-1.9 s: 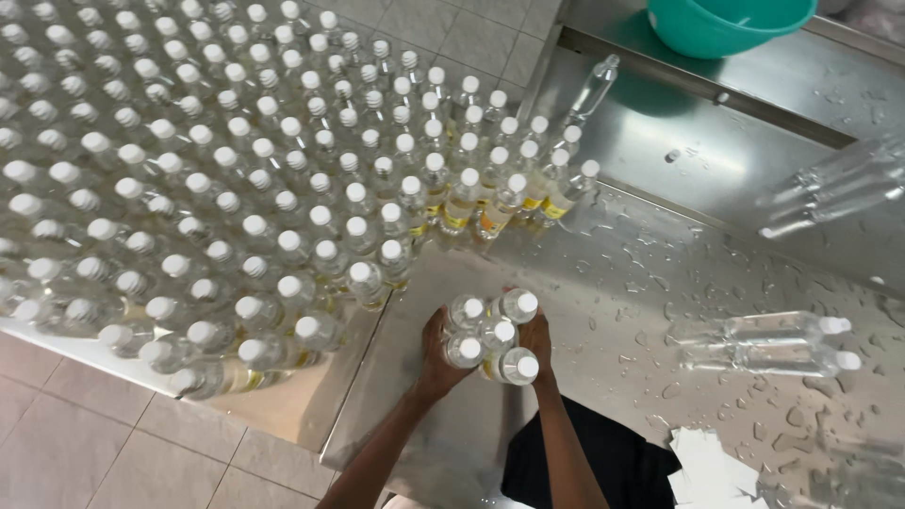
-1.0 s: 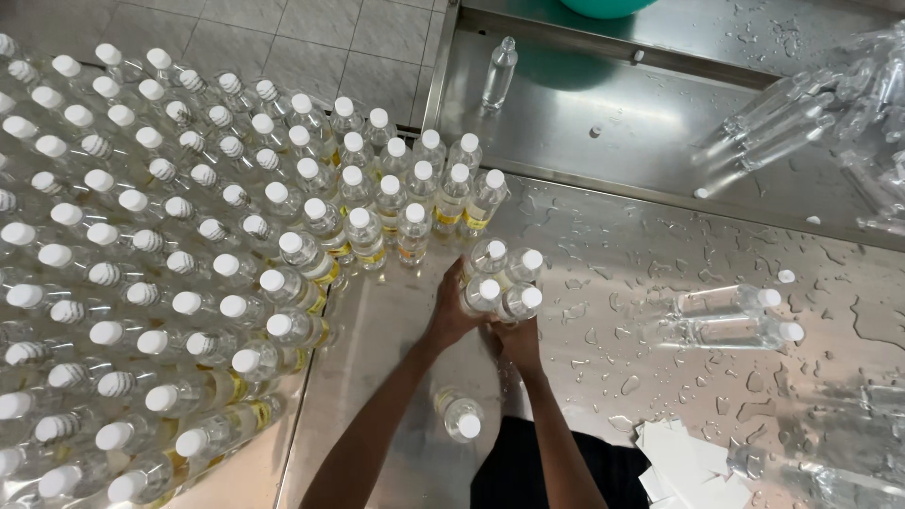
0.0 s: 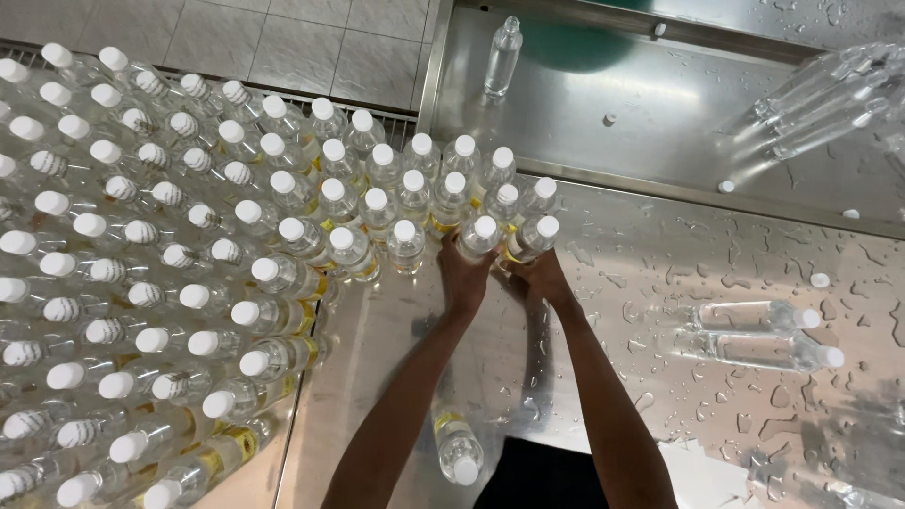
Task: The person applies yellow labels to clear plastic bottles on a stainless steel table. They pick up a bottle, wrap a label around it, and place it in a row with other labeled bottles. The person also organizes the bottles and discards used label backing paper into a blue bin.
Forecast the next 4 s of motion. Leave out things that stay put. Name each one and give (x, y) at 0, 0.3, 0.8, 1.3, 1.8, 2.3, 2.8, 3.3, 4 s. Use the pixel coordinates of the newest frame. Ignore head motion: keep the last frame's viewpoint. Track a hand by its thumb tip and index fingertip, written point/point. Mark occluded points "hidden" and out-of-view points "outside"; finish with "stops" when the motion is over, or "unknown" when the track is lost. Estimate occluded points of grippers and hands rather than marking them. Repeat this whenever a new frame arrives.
bunch of four yellow-labeled bottles: (506, 226) (505, 222) (503, 213) (504, 205) stops
yellow-labeled bottle: (455, 444) (455, 444) (455, 444) (457, 414) (444, 265) (440, 242) stops
bunch of three yellow-labeled bottles: hidden hidden hidden hidden (251, 394) (265, 389) (289, 370) (351, 292) (345, 291)
left hand: (501, 256)/(460, 233) (496, 251)/(451, 230) (420, 415)/(440, 378) (466, 437)/(450, 398) outside/(277, 500) (260, 443)/(210, 438) (311, 421)/(259, 373) (335, 338)/(293, 327) (344, 353)/(301, 332)
right hand: (497, 272)/(517, 235) (491, 259)/(519, 227) (492, 241)/(534, 210) (456, 436)/(463, 387) (424, 294)/(451, 282) (282, 406)/(310, 332) (299, 390)/(328, 323) (386, 310)/(419, 286) (482, 466)/(484, 437)

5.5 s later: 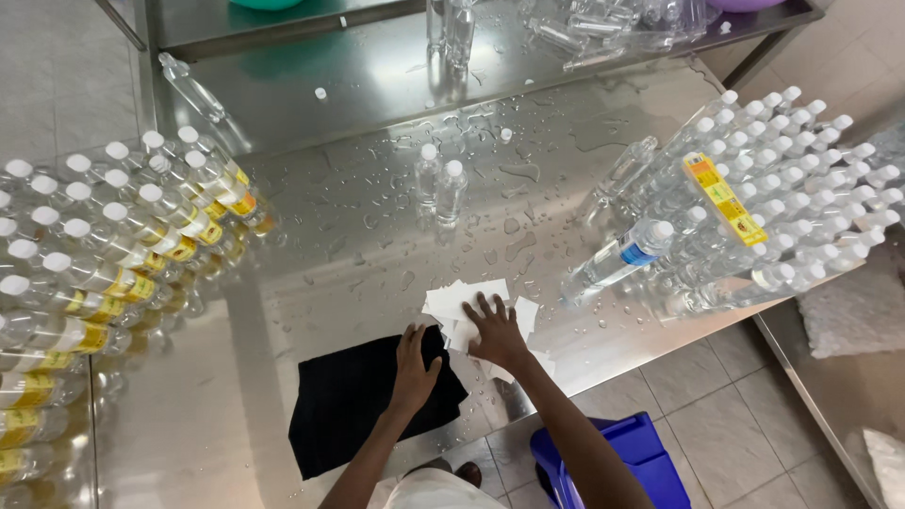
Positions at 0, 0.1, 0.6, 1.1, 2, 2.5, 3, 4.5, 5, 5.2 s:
pile of white backing paper: (478, 317) (478, 317) (479, 319) (471, 315) (475, 313) (532, 322) (573, 353) outside outside outside
strip of white backing paper: hidden hidden hidden hidden hidden (478, 346) (501, 352) hidden hidden hidden
left hand: (442, 367)/(429, 331) (445, 362)/(434, 324) (465, 350)/(478, 321) (471, 335)/(478, 322) (475, 332)/(481, 311) (445, 383)/(448, 359) (519, 365)/(518, 363) (479, 431)/(451, 392) (536, 420)/(507, 377) (563, 417)/(536, 372)
right hand: (474, 355)/(463, 312) (478, 348)/(464, 312) (505, 384)/(479, 328) (507, 341)/(474, 312) (495, 335)/(482, 318) (542, 348)/(549, 340) (551, 385)/(564, 385) outside outside outside

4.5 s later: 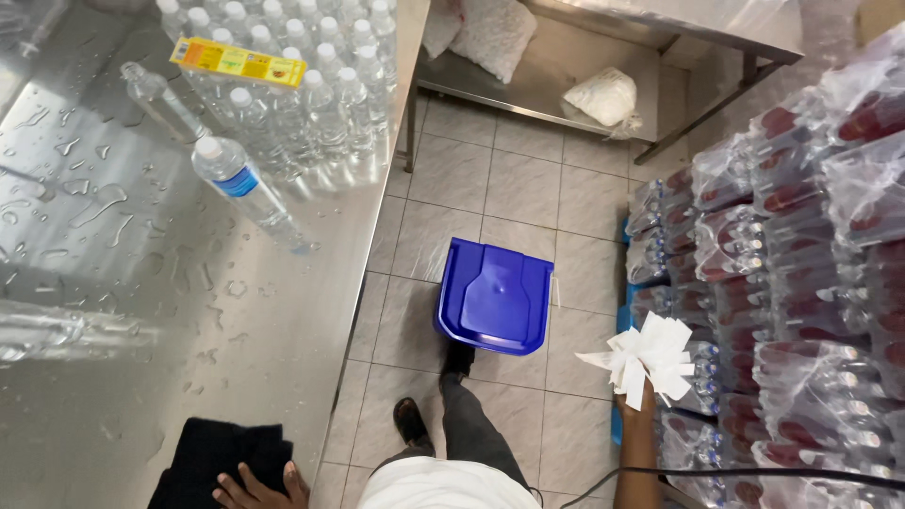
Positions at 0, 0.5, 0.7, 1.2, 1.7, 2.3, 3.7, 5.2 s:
pile of white backing paper: (645, 359) (596, 346) (561, 306) (546, 236) (534, 235) (526, 210) hidden hidden
black cloth: (222, 464) (222, 464) (222, 464) (222, 464) (222, 464) (222, 464) (302, 337) (283, 323)
left hand: (288, 463)/(237, 468) (327, 392)/(271, 393) (346, 361)/(292, 359) (372, 287)/(318, 285) (379, 285)/(324, 277) (381, 281)/(323, 275) (328, 340)/(276, 348) (224, 373)/(212, 368)
right hand: (640, 357)/(639, 346) (578, 373)/(589, 342) (560, 306)/(561, 303) (544, 232)/(541, 234) (536, 234)/(537, 240) (520, 208)/(517, 206) (368, 275)/(353, 281) (338, 255)/(339, 257)

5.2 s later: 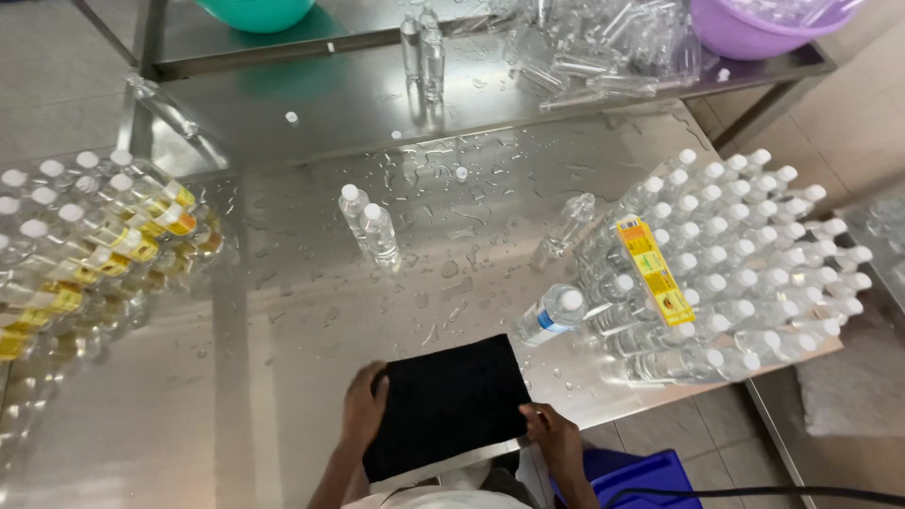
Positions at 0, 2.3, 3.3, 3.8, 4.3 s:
clear uncapped bottle: (566, 229) hidden (506, 149) (418, 90) (424, 86)
left hand: (386, 385)/(386, 369) (478, 356)/(467, 344) unknown
right hand: (526, 419)/(524, 417) (461, 152)/(479, 129) (494, 155)/(524, 127) (401, 101)/(422, 73) (409, 150)/(431, 123)

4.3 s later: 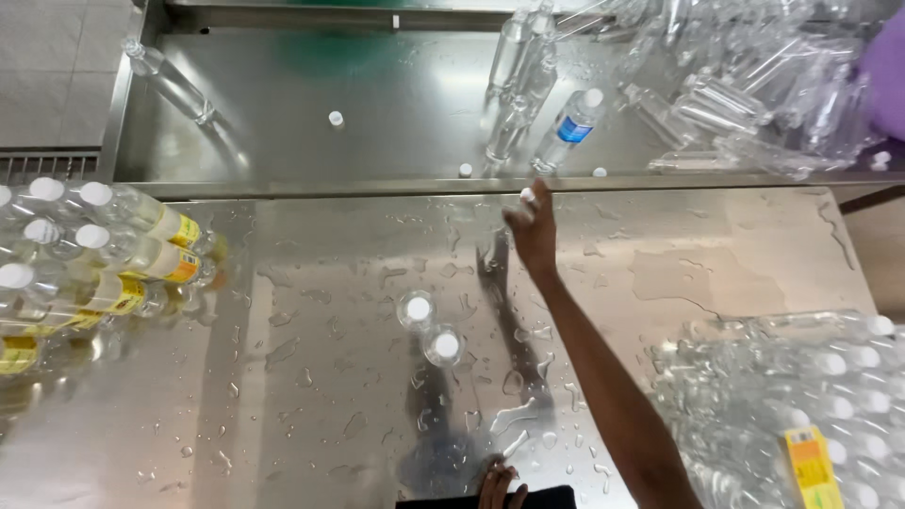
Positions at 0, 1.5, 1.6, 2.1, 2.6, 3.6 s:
stack of yellow labels: (813, 469) (793, 466) (801, 469) outside outside outside
clear white-capped bottle: (444, 345) (444, 345) (444, 345) (444, 345) (444, 345) (602, 465)
clear white-capped bottle: (417, 310) (417, 310) (417, 310) (417, 310) (417, 310) (563, 428)
left hand: (529, 481)/(518, 468) outside outside outside (389, 418)/(363, 374) (568, 471)/(570, 417)
right hand: (504, 217)/(539, 186) (761, 503)/(814, 477) outside/(819, 483) outside outside/(781, 497) (618, 499)/(631, 475)

